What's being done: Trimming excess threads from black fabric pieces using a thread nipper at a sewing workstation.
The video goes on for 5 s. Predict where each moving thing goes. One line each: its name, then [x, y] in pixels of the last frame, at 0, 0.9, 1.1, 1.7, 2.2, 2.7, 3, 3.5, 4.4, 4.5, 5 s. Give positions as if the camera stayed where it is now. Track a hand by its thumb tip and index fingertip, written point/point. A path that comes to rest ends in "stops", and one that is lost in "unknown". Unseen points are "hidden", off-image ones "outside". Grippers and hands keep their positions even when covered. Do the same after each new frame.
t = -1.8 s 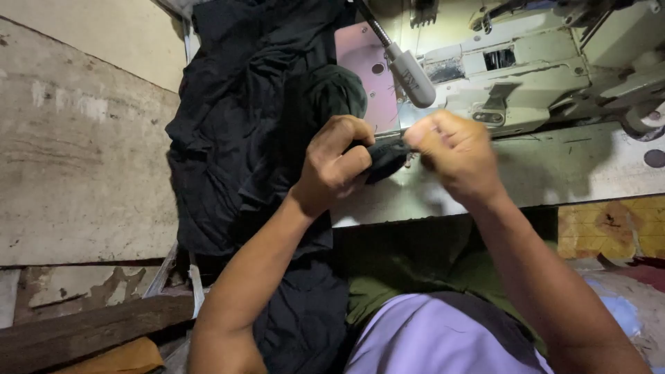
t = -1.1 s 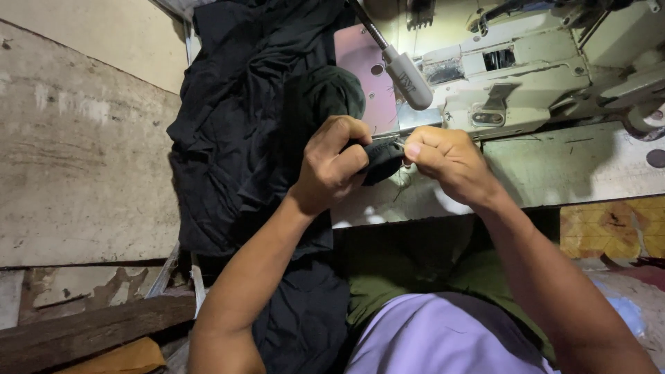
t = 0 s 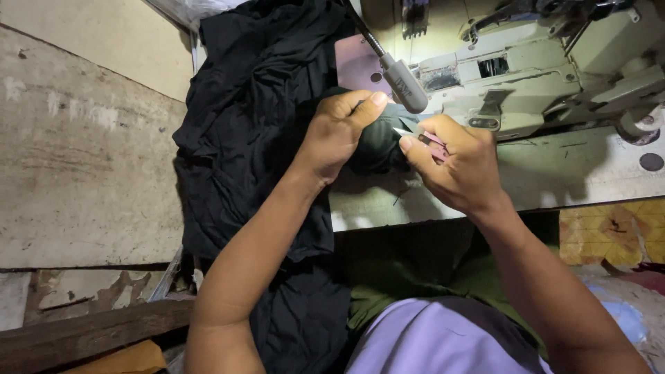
pink thread nipper: [428, 141] [440, 135] [442, 135] [473, 176] [470, 179] [472, 178] [471, 179] [472, 181] [493, 200] stops
black fabric garment: [372, 140] [378, 142] [377, 140] [379, 148] [376, 147] [375, 148] [374, 148] [372, 151] [45, 368] [60, 370] [377, 232]
left hand: [385, 94]/[389, 116] [386, 96]/[380, 131] [398, 94]/[390, 128] [382, 107]/[379, 134] [384, 102]/[378, 136] [379, 106]/[376, 135] [378, 104]/[377, 135] [376, 112]/[370, 142] outside outside [300, 143]/[309, 158]
right hand: [406, 138]/[423, 143] [418, 125]/[424, 138] [408, 129]/[429, 109] [451, 175]/[472, 176] [459, 174]/[475, 177] [463, 169]/[478, 175] [463, 168]/[477, 175] [469, 165]/[479, 166] unknown

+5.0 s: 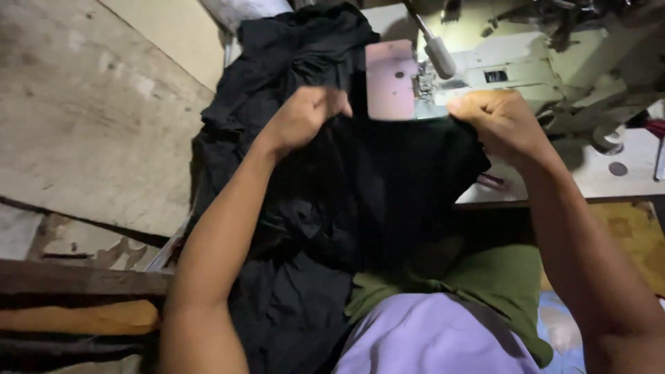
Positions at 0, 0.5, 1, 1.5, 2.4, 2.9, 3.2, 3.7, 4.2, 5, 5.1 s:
black fabric garment: [400, 182] [402, 178] [361, 214] [304, 214] [405, 169] [409, 174] [379, 189] [401, 167] [408, 167] [280, 298] [280, 298]
left hand: [346, 98]/[348, 116] [362, 102]/[367, 105] [415, 126]/[420, 134] [247, 88]/[264, 103] [362, 71]/[365, 80] [387, 94]/[386, 99] [337, 55]/[343, 68] [359, 67]/[364, 63] [358, 67]/[369, 68] [95, 318]/[103, 316] [121, 328]/[129, 327]
right hand: [452, 104]/[484, 129] [473, 84]/[464, 110] [433, 144]/[439, 157] [421, 160]/[462, 149] [477, 91]/[493, 117] [478, 93]/[494, 119] [480, 161]/[489, 172] [486, 94]/[496, 116] [494, 104]/[502, 118] outside [301, 255]/[299, 262]

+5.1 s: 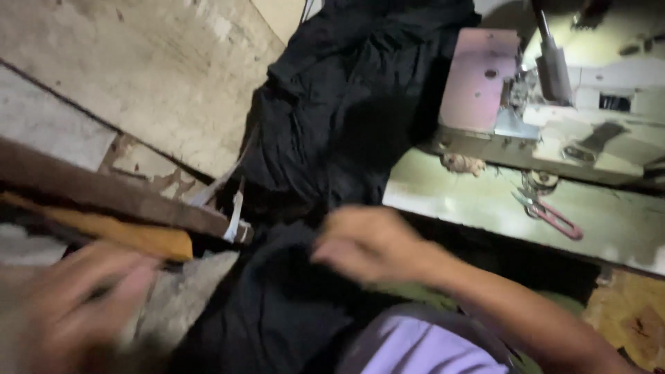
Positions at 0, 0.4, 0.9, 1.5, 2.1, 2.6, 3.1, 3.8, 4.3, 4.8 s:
black fabric garment: [343, 104] [343, 104] [354, 55] [322, 31] [293, 5] [290, 34] [359, 138] [368, 167] [402, 163] [408, 158]
left hand: [145, 274]/[152, 274] [413, 53]/[419, 15] outside outside outside outside [292, 147]/[293, 146] [399, 194]/[399, 193] [409, 96]/[396, 97] [475, 110]/[479, 106]
right hand: [323, 251]/[320, 256] [426, 173]/[426, 176] [417, 160]/[416, 162] [355, 21]/outside outside outside [481, 193]/[472, 186] [438, 210]/[424, 191] [529, 165]/[553, 189] [527, 147]/[521, 170]

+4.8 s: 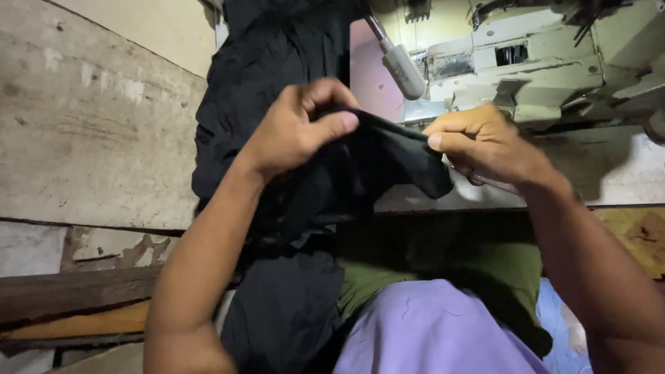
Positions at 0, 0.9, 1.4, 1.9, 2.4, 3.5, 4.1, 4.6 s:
black fabric garment: [343, 166] [206, 175] [358, 157] [368, 146] [368, 153] [370, 135] [365, 139] [370, 153]
left hand: [359, 123]/[363, 116] [151, 12]/[141, 12] [388, 79]/[385, 86] [379, 71]/[381, 67] [384, 55]/[391, 52] [373, 133]/[376, 114] [340, 79]/[351, 79] [382, 72]/[385, 64]
right hand: [428, 138]/[430, 163] [217, 199]/[262, 212] [427, 152]/[456, 173] [428, 133]/[461, 155] [427, 131]/[435, 160] [426, 123]/[422, 146] [445, 159]/[454, 182] [430, 155]/[455, 179]

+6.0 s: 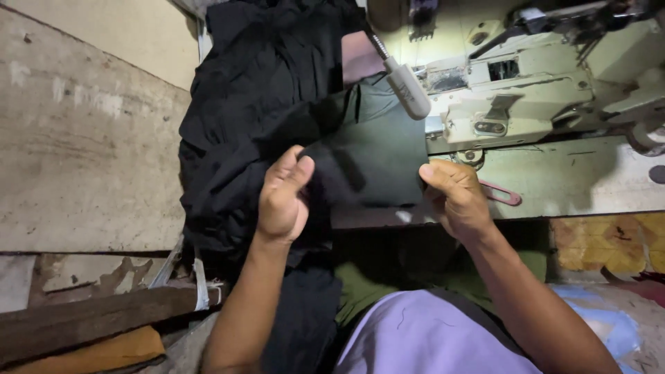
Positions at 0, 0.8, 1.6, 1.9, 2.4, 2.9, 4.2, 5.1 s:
black fabric garment: [353, 151] [358, 155] [357, 152] [359, 156] [358, 141] [362, 158] [367, 148] [365, 145]
left hand: [312, 164]/[319, 165] [314, 170]/[316, 175] [308, 177]/[309, 184] [316, 180]/[317, 189] [352, 197]/[341, 190] [333, 171]/[333, 177] [349, 181]/[341, 149] [339, 139]/[335, 136]
right hand: [431, 172]/[431, 191] [429, 171]/[430, 191] [425, 175]/[425, 189] [427, 184]/[428, 195] [427, 160]/[425, 172] [428, 182]/[432, 197] [421, 142]/[436, 172] [431, 175]/[446, 201]

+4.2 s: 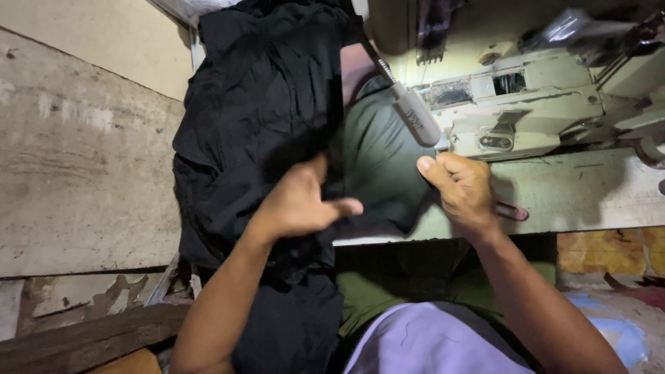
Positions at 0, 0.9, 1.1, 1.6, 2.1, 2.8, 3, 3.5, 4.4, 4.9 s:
black fabric garment: [369, 166] [367, 164] [368, 153] [364, 157] [374, 157] [373, 151] [374, 150] [357, 158] [361, 166] [360, 161]
left hand: [352, 202]/[343, 168] [341, 160]/[337, 157] [334, 141]/[330, 144] [295, 135]/[303, 99] [338, 171]/[364, 169] [341, 121]/[363, 125] [340, 130]/[353, 122] [307, 159]/[299, 173] [309, 137]/[314, 154] [322, 159]/[330, 156]
right hand: [425, 159]/[441, 189] [435, 193]/[451, 219] [430, 166]/[444, 195] [423, 173]/[434, 196] [440, 198]/[437, 207] [433, 163]/[434, 187] [430, 155]/[427, 179] [433, 180]/[430, 200] [436, 189]/[442, 212] [431, 177]/[437, 199]

